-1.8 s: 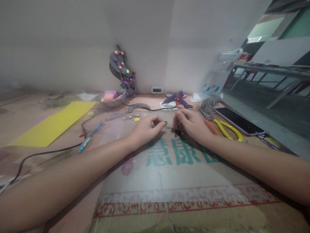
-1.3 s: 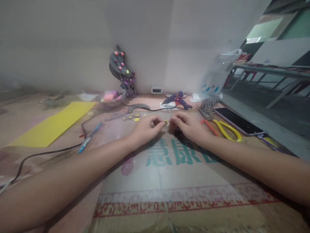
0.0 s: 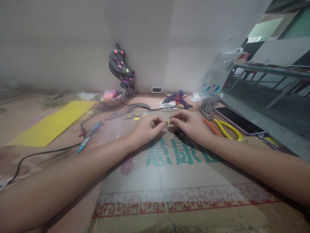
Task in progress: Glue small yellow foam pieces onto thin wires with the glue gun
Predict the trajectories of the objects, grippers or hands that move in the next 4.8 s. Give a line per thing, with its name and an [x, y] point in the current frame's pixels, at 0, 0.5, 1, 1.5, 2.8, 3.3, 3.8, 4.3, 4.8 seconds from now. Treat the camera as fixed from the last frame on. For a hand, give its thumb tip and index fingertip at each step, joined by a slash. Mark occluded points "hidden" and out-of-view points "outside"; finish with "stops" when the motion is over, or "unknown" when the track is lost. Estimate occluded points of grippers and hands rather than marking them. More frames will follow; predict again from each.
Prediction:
left hand: [165, 123]/[163, 128] [166, 123]/[163, 128] [165, 124]/[164, 129] [166, 124]/[164, 129] [166, 123]/[164, 127] [162, 119]/[161, 121] [164, 123]/[163, 127] stops
right hand: [172, 119]/[171, 119] [174, 121]/[173, 119] [174, 120]/[172, 118] [179, 124]/[171, 120] [169, 120]/[170, 125] [169, 120]/[170, 125] [169, 120]/[170, 125] [168, 124]/[167, 125] [170, 121]/[165, 119]

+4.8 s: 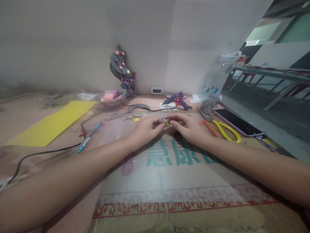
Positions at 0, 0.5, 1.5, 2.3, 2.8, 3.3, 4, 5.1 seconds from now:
dark blue glue gun: [176, 99] [176, 99] [176, 99] [176, 99] [182, 96] [187, 93] [191, 115] [188, 119]
yellow foam flower on thin wire: [167, 124] [166, 123] [167, 123] [166, 122] [166, 123] [165, 121] [161, 116] [161, 114]
left hand: [164, 124]/[164, 129] [165, 125]/[163, 128] [166, 125]/[165, 128] [165, 124]/[164, 127] [165, 124]/[163, 128] [164, 123]/[163, 126] [160, 117]/[160, 121] [159, 117]/[159, 120]
right hand: [171, 122]/[166, 120] [168, 122]/[169, 128] [169, 122]/[169, 128] [182, 105]/[181, 106] unknown

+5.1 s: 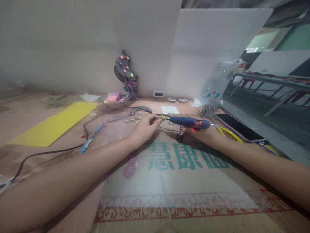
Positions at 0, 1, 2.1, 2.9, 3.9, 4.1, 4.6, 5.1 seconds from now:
dark blue glue gun: [190, 123] [191, 123] [191, 123] [199, 105] [180, 102] stops
yellow foam flower on thin wire: [163, 117] [163, 118] [164, 120] [164, 120] [165, 121] [166, 121] [166, 123] [167, 123]
left hand: [162, 120]/[161, 123] [161, 120]/[161, 124] [163, 121]/[162, 125] [163, 121]/[162, 125] [163, 123]/[163, 126] [164, 122]/[164, 126] [165, 124]/[165, 128] [166, 125]/[166, 129]
right hand: [182, 128]/[185, 128] [183, 127]/[187, 126] [182, 128]/[186, 128] [191, 110]/[189, 117] [186, 108]/[187, 104] [175, 117]/[174, 120] [169, 127]/[168, 130] [169, 126]/[169, 129]

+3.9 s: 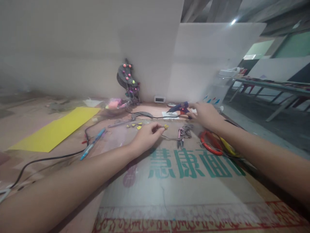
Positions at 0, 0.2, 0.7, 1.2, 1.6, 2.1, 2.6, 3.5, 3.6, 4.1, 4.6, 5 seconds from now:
yellow foam flower on thin wire: [166, 127] [166, 127] [167, 129] [168, 129] [168, 129] [167, 133] [166, 133] [167, 134] [167, 134] [167, 135] [168, 131] [169, 131]
left hand: [164, 129]/[164, 132] [164, 129]/[165, 133] [166, 130]/[165, 134] [167, 131]/[166, 135] [167, 132]/[166, 135] [167, 131]/[164, 135] [165, 130]/[164, 134] [167, 131]/[165, 136] [167, 131]/[165, 136] [166, 132]/[165, 136] [166, 130]/[164, 137] [168, 134]/[166, 140]
right hand: [186, 114]/[187, 110] [176, 123]/[174, 126] [170, 133]/[169, 136] [170, 132]/[170, 135] [170, 132]/[171, 135] [168, 135]/[170, 140] [169, 135]/[170, 139] [168, 134]/[171, 140] [169, 135]/[170, 140] [168, 134]/[170, 140] [171, 131]/[171, 137] [171, 131]/[171, 137]

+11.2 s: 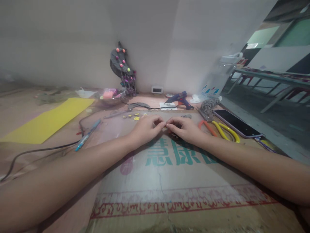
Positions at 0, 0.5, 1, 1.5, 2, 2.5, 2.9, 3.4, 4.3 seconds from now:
right hand: [166, 125]/[166, 130] [166, 125]/[167, 130] [166, 125]/[166, 130] [166, 125]/[166, 131] [167, 125]/[167, 129] [169, 120]/[170, 126] [169, 120]/[170, 126] [166, 125]/[166, 128] [170, 119]/[171, 122]

